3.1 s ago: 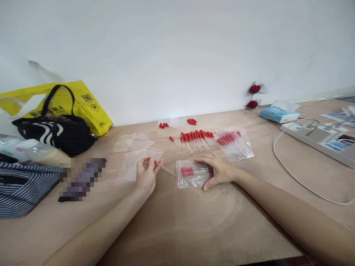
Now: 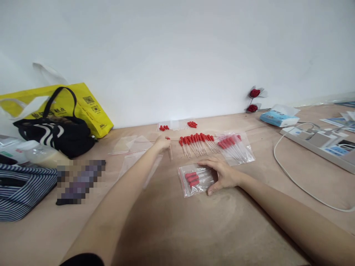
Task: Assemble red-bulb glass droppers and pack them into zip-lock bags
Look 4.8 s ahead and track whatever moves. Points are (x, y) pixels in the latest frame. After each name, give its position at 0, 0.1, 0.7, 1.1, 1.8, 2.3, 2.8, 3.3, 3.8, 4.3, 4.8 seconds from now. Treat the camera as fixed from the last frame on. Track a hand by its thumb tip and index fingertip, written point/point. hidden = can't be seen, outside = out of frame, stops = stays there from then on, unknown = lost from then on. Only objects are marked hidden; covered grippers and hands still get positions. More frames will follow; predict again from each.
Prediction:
red-bulb glass dropper: (169, 146) (166, 151) (164, 168) (161, 172) (188, 173) (198, 171) hidden hidden hidden hidden hidden
red-bulb glass dropper: (183, 145) (183, 145) (183, 145) (183, 145) (183, 145) (183, 145) (183, 145) (182, 143) (161, 166) (164, 168) (163, 171)
left hand: (173, 138)/(172, 137) (166, 142)/(166, 140) (158, 166)/(153, 165) (153, 168)/(149, 168) (178, 176)/(184, 170) (184, 168)/(184, 171) (180, 144)/(178, 144) (179, 129)/(178, 130) (153, 155)/(151, 160) (156, 162)/(154, 164) (156, 165)/(152, 166)
right hand: (210, 196)/(198, 165) (210, 196)/(198, 165) (210, 195)/(198, 165) (209, 194)/(198, 165) (210, 195)/(198, 165) (210, 196)/(197, 164) (203, 190)/(196, 164) stops

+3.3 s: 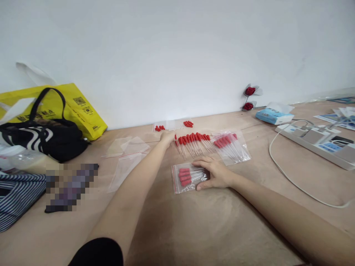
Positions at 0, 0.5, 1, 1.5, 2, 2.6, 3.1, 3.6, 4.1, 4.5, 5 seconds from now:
clear zip-lock bag of droppers: (190, 177) (190, 178) (190, 178) (191, 178) (191, 178) (191, 178) (193, 178) (195, 177) (195, 177) (193, 176) (198, 173)
red-bulb glass dropper: (177, 143) (156, 169) (159, 171) (158, 174) (156, 173) (177, 179) (191, 179) hidden hidden hidden hidden
left hand: (175, 129)/(173, 130) (146, 158)/(145, 163) (150, 165)/(148, 167) (150, 168)/(147, 169) (147, 170)/(144, 170) (167, 182)/(163, 180) (180, 180)/(177, 176) (182, 181)/(180, 176) (180, 181)/(179, 173) (181, 174)/(176, 166) (166, 164)/(163, 156)
right hand: (199, 192)/(192, 166) (199, 192)/(192, 166) (200, 192)/(193, 166) (199, 191)/(192, 166) (199, 191)/(193, 166) (199, 192)/(193, 166) (201, 193)/(193, 164) (208, 189)/(198, 162) (208, 190)/(198, 162) (203, 187)/(195, 162) (201, 173)/(196, 165)

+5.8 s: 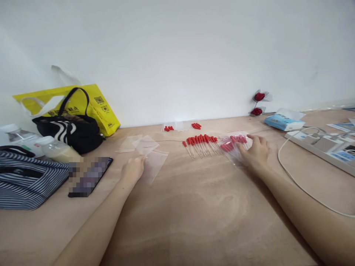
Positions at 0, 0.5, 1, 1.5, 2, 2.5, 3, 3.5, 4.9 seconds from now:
clear zip-lock bag: (140, 157) (179, 172) (182, 174) (182, 173) (182, 176) stops
red-bulb glass dropper: (187, 149) (187, 149) (187, 149) (187, 149) (186, 146) (211, 153) (192, 172) (184, 183) hidden
left hand: (145, 159)/(145, 160) (181, 189)/(185, 172) (186, 192)/(186, 172) (182, 184)/(180, 168) (183, 189)/(181, 176) (184, 189)/(181, 175) (184, 189)/(180, 173) (184, 189)/(181, 172) (177, 191)/(180, 174)
right hand: (236, 143)/(246, 137) (196, 178)/(193, 171) (199, 181)/(194, 178) (194, 159)/(195, 160) (184, 146)/(186, 145) (210, 149)/(215, 139) (200, 167)/(198, 164) (196, 180)/(194, 183) (207, 133)/(207, 134)

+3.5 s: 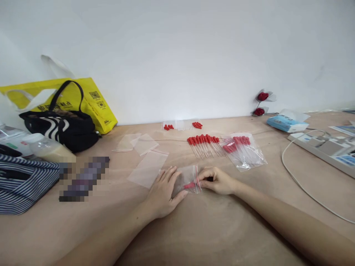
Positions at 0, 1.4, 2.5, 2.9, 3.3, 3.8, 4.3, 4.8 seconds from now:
red-bulb glass dropper: hidden (206, 147) (187, 183) hidden hidden hidden hidden hidden
red-bulb glass dropper: hidden hidden hidden hidden (206, 144) (210, 144) (208, 166) (189, 179)
left hand: (185, 193)/(182, 174) (178, 195)/(181, 177) stops
right hand: (198, 183)/(196, 186) (209, 133)/(209, 134) (197, 179)/(193, 179) (201, 174)/(199, 177) (201, 143)/(202, 138) (209, 143)/(211, 132) (211, 162)/(211, 158) (199, 176)/(199, 175)

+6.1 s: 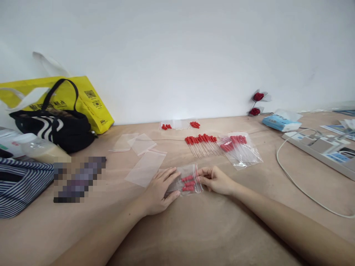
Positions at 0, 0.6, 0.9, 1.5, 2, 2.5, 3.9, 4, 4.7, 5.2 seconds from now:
red-bulb glass dropper: hidden (211, 144) (210, 140) (214, 159) (192, 176) (188, 178) hidden hidden hidden hidden
red-bulb glass dropper: hidden hidden hidden hidden hidden hidden (214, 148) (217, 156) (206, 164) (188, 175)
right hand: (195, 180)/(194, 182) (208, 143)/(209, 141) (209, 141)/(210, 135) (213, 156)/(221, 151) (200, 173)/(202, 171) (198, 173)/(198, 178) (209, 151)/(213, 141) (212, 158)/(218, 143) (207, 160)/(215, 158) (198, 170)/(197, 170)

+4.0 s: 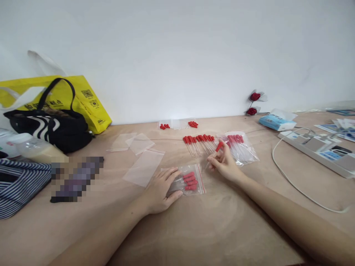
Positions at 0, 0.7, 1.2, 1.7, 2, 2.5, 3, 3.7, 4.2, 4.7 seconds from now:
clear zip-lock bag: (186, 180) (187, 180) (187, 180) (185, 180) (184, 179) (184, 180) (177, 181) (157, 150) stops
empty clear zip-lock bag: (144, 168) (144, 168) (144, 168) (144, 168) (144, 168) (144, 168) (144, 168) (144, 168) (136, 167) (140, 219)
red-bulb glass dropper: (214, 155) (204, 163) (186, 174) hidden hidden hidden hidden hidden hidden hidden
left hand: (180, 192)/(182, 173) (180, 192)/(182, 172) (180, 192)/(182, 171) (180, 191)/(181, 171) (180, 192)/(181, 171) (180, 192)/(181, 171) (188, 165)/(184, 165) (145, 150)/(138, 146) (129, 160)/(124, 162) (131, 199)/(127, 191)
right hand: (209, 157)/(215, 143) (205, 159)/(212, 157) (195, 169)/(194, 169) (191, 167)/(190, 169) (195, 177)/(197, 181) (194, 171)/(197, 183) (195, 171)/(195, 175) (197, 169)/(195, 168) (197, 171)/(195, 170) (196, 173)/(194, 173)

